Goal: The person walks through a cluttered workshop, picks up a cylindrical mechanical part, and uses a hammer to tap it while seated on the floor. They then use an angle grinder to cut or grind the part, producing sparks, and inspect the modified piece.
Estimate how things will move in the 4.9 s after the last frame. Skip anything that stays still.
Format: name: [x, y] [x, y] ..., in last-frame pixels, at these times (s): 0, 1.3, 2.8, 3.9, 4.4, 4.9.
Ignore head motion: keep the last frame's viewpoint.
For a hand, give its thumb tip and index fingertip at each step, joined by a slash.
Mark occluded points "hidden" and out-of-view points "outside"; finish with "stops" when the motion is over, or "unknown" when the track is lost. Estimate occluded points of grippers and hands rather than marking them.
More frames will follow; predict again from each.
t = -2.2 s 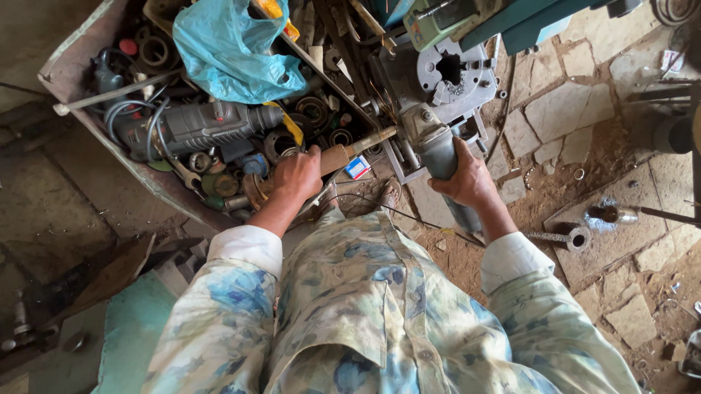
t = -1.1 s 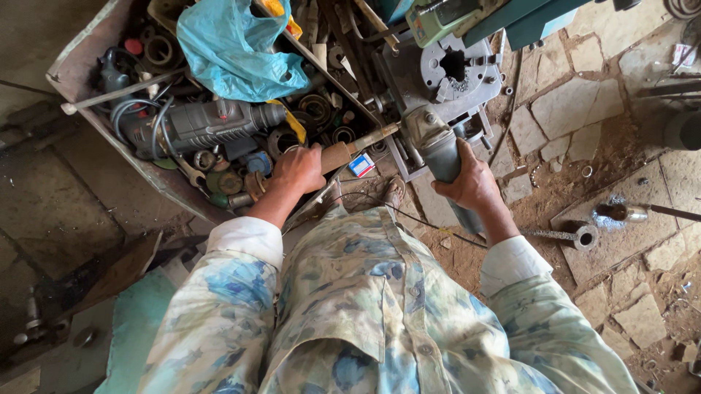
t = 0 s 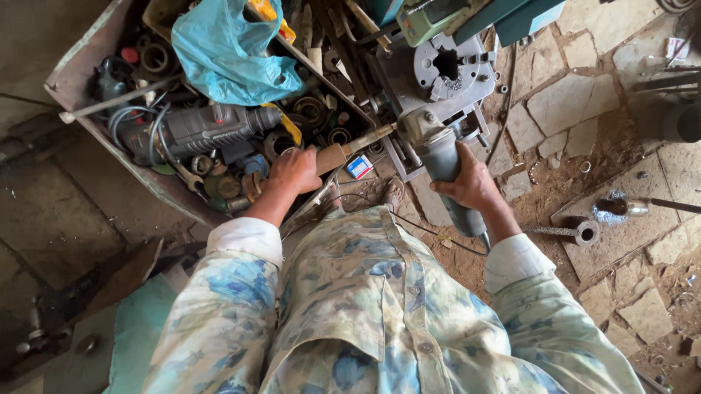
left hand: [313, 178]/[310, 159] [315, 176]/[312, 158] [332, 164]/[309, 140] [335, 172]/[321, 159] [334, 173]/[321, 161] [324, 159]/[320, 153]
right hand: [437, 187]/[461, 140] [432, 183]/[456, 136] [442, 190]/[470, 141] [433, 183]/[459, 135] [433, 179]/[455, 128] [432, 174]/[452, 121]

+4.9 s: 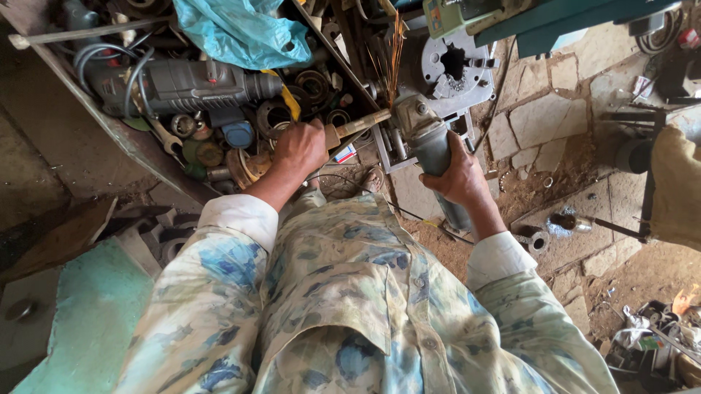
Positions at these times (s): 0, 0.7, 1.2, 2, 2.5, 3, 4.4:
grey-blue angle grinder: [434, 158] [435, 154] [430, 160] [439, 153] [442, 147] [437, 158] [438, 134]
left hand: [314, 144]/[311, 136] [319, 149]/[312, 134] [324, 154]/[312, 133] [315, 138]/[311, 129] [312, 137]/[309, 136] [327, 152]/[315, 131] [318, 148]/[312, 133]
right hand: [423, 177]/[451, 128] [425, 174]/[452, 125] [419, 180]/[448, 132] [430, 175]/[456, 125] [434, 170]/[459, 118] [426, 179]/[451, 131] [434, 159]/[452, 106]

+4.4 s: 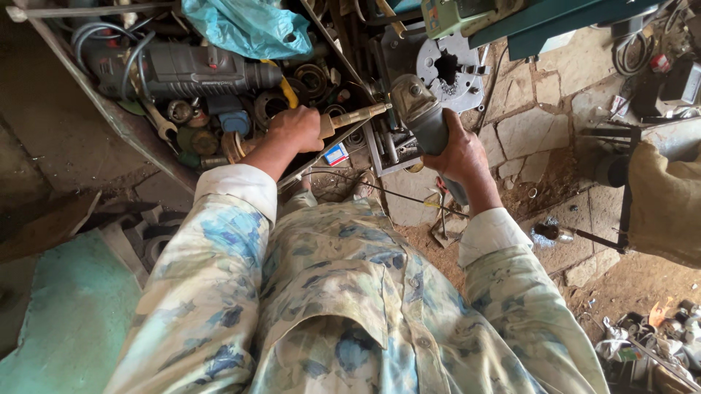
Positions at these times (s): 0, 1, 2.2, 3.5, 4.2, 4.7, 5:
grey-blue angle grinder: [432, 135] [427, 156] [431, 144] [431, 157] [433, 155] [443, 153] [437, 155]
left hand: [314, 144]/[309, 130] [324, 142]/[319, 149] stops
right hand: [427, 158]/[445, 108] [415, 176]/[444, 130] [423, 167]/[448, 118] [422, 177]/[448, 129] [423, 176]/[447, 128] [430, 173]/[460, 127] [426, 175]/[456, 129]

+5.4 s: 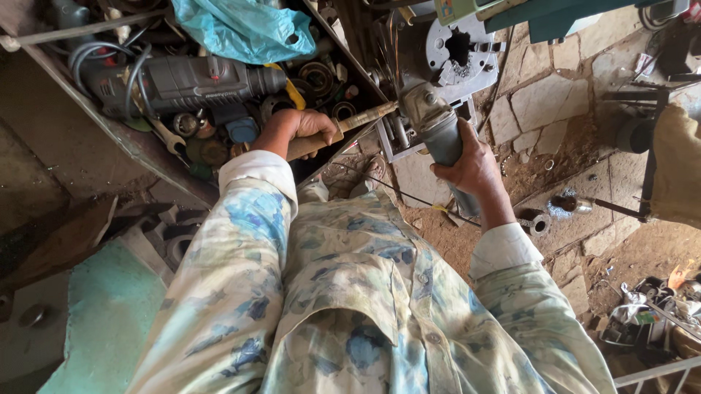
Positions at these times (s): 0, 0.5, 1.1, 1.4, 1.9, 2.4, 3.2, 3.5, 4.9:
grey-blue angle grinder: [445, 144] [440, 139] [439, 148] [442, 151] [436, 158] [430, 148] [431, 150] [431, 159] [452, 177]
left hand: [329, 139]/[328, 144] [330, 139]/[328, 144] [329, 137]/[327, 143] [328, 134]/[325, 141] [326, 135]/[323, 141] [322, 138]/[321, 144] [320, 138]/[314, 149] [320, 139]/[316, 148] [330, 157]/[308, 135]
right hand: [435, 168]/[460, 115] [433, 165]/[456, 111] [429, 170]/[456, 120] [431, 171]/[461, 125] [422, 179]/[456, 135] [419, 172]/[448, 126] [420, 174]/[445, 128] [422, 180]/[443, 134] [439, 198]/[470, 153]

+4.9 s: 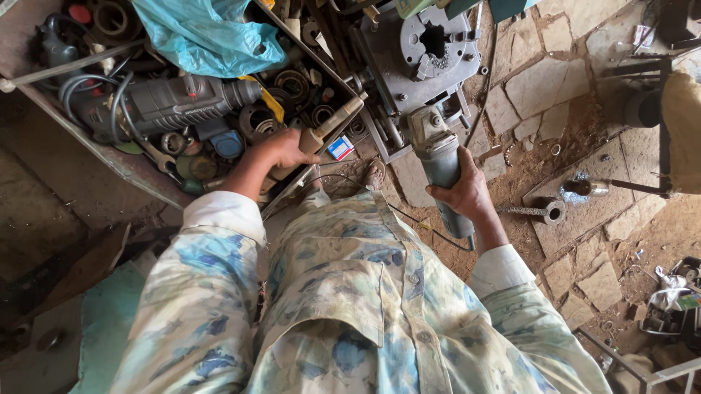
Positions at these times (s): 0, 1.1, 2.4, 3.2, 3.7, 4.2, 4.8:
grey-blue angle grinder: [441, 169] [433, 163] [420, 143] [420, 139] stops
left hand: [319, 162]/[298, 144] [303, 170]/[284, 146] [309, 168]/[298, 150] [316, 181]/[299, 140] [312, 168]/[300, 146] [310, 161]/[298, 148] [309, 160]/[299, 143]
right hand: [431, 191]/[457, 143] [421, 186]/[446, 139] [413, 166]/[431, 111] [414, 164]/[430, 108] stops

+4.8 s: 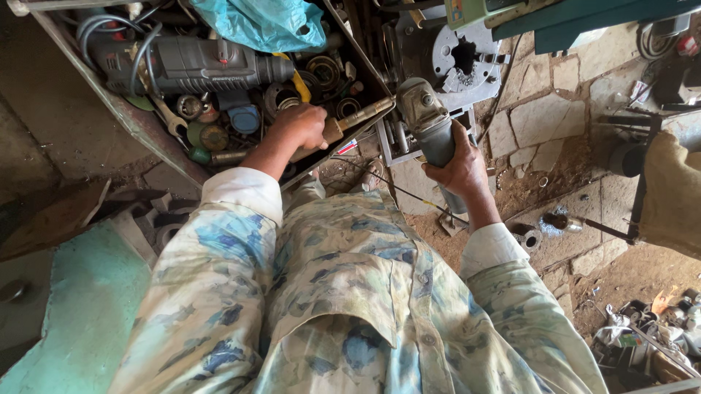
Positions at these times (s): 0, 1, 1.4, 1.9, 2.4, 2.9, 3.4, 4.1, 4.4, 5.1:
grey-blue angle grinder: [436, 142] [436, 140] [446, 130] [494, 179] [514, 211] [530, 210] [474, 170] [249, 100] [244, 120] [239, 124]
rusty flanged metal shaft: [324, 135] [326, 137] [329, 133] [316, 136] [316, 136] [316, 136] [316, 136] [316, 136] [316, 136] [338, 164]
left hand: [324, 148]/[316, 128] [329, 163]/[310, 135] [332, 158]/[320, 124] [426, 209]/[428, 176] [490, 239]/[483, 215] [508, 213]/[480, 207] [428, 226]/[422, 187] [222, 150]/[197, 106] [221, 173]/[193, 132] [208, 176]/[188, 134]
right hand: [426, 165]/[452, 117] [427, 164]/[453, 114] [432, 155]/[466, 106] [489, 181]/[501, 162] [542, 184]/[515, 180] [574, 210]/[535, 185] [509, 206]/[505, 167] [408, 202]/[420, 183] [328, 165]/[325, 127] [335, 183]/[352, 161]

